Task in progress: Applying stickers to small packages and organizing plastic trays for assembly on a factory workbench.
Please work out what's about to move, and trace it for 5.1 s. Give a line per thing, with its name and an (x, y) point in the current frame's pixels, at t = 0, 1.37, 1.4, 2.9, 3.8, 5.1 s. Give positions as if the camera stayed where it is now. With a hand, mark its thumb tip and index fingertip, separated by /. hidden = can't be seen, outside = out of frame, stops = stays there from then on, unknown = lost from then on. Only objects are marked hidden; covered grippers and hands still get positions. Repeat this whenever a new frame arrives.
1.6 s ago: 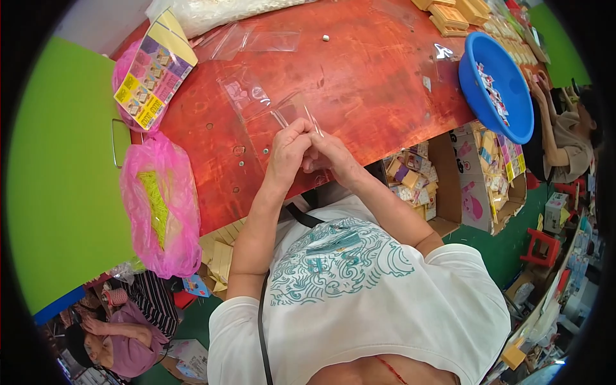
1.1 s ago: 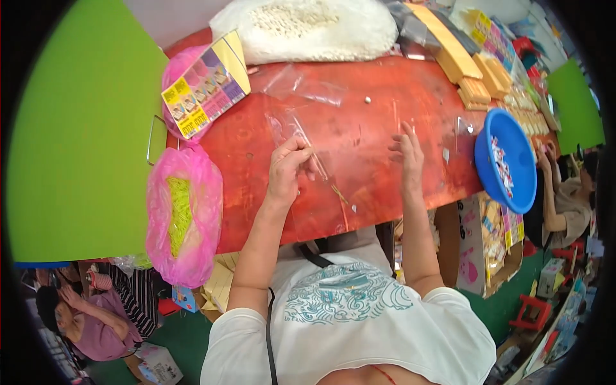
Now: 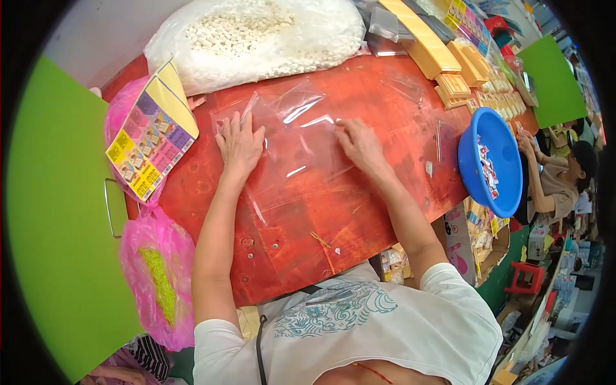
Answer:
stack of yellow plastic trays: (453, 90) (453, 90) (453, 90) (448, 85) (443, 77) (305, 218)
clear plastic lid: (325, 146) (344, 137) stops
left hand: (261, 130)/(246, 113) (275, 130)/(257, 109) (268, 131)/(249, 111) (294, 122)/(297, 110) (289, 124)/(292, 113) (284, 207)/(294, 189)
right hand: (341, 132)/(344, 120) (292, 41)/(289, 22) (270, 40)/(269, 15) (447, 87)/(455, 99) (444, 80)/(447, 91) (324, 202)/(309, 194)

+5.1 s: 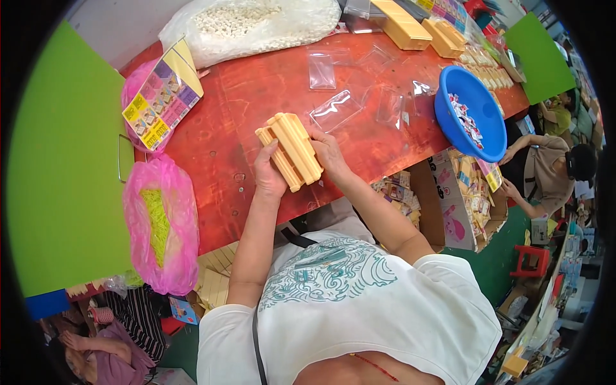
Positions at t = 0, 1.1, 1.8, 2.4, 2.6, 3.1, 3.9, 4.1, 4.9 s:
stack of yellow plastic trays: (291, 150) (368, 142) (266, 167) (264, 167) (270, 161) (279, 160) (277, 164) (271, 167) (264, 148)
yellow compartment tray: hidden (385, 127) (368, 127) stops
clear plastic lid: (336, 111) (336, 111) (336, 111) (353, 62) hidden hidden hidden hidden hidden
clear plastic lid: (321, 70) (321, 70) (321, 70) (330, 44) (335, 53) stops
clear plastic lid: (390, 107) (390, 107) (390, 107) (390, 107) (394, 97) (401, 77) stops
left hand: (272, 141)/(282, 130) (342, 125)/(327, 105) (248, 161)/(258, 144) (246, 167)/(251, 142) (249, 160)/(255, 136) (257, 159)/(264, 138) (275, 160)/(264, 132) (271, 162)/(256, 134) (267, 145)/(256, 123)
right hand: (308, 140)/(296, 137) (375, 152)/(398, 115) (282, 157)/(283, 124) (343, 79)/(343, 65) (365, 91)/(375, 67) (386, 95)/(401, 85) (296, 166)/(294, 163) (287, 174)/(291, 174) (321, 96)/(328, 97)

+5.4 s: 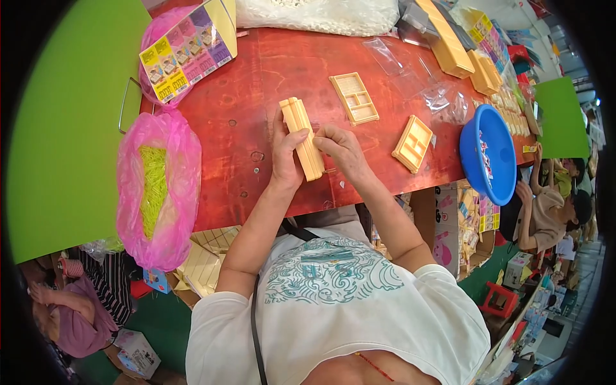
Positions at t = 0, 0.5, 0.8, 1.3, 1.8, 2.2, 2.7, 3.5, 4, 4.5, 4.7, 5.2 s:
stack of yellow plastic trays: (302, 138) (281, 142) (277, 138) (257, 155) (307, 176) (277, 163) (253, 158) stops
yellow compartment tray: hidden (320, 155) (325, 140) (327, 139) (347, 154) (336, 148) (311, 155) (313, 160) (316, 146) (317, 138) (332, 104) (330, 76)
left hand: (305, 133)/(291, 104) (282, 134)/(276, 109) (275, 131)/(265, 107) (245, 147)/(259, 131) (298, 172)/(300, 136) (266, 159)/(277, 131) (221, 155)/(216, 141) (305, 156)/(308, 160) (304, 158)/(309, 156) (304, 145)/(299, 122) (296, 151)/(285, 126) (227, 180)/(214, 161)
right hand: (316, 140)/(318, 148) (331, 128)/(331, 136) (314, 144)/(328, 149) (323, 154)/(324, 145) (361, 149)/(357, 136) (355, 145)/(350, 133) (328, 153)/(325, 141) (318, 165)/(314, 154) (326, 167)/(320, 146) (338, 147)/(333, 122) (340, 129)/(342, 103) (327, 94)/(334, 75)

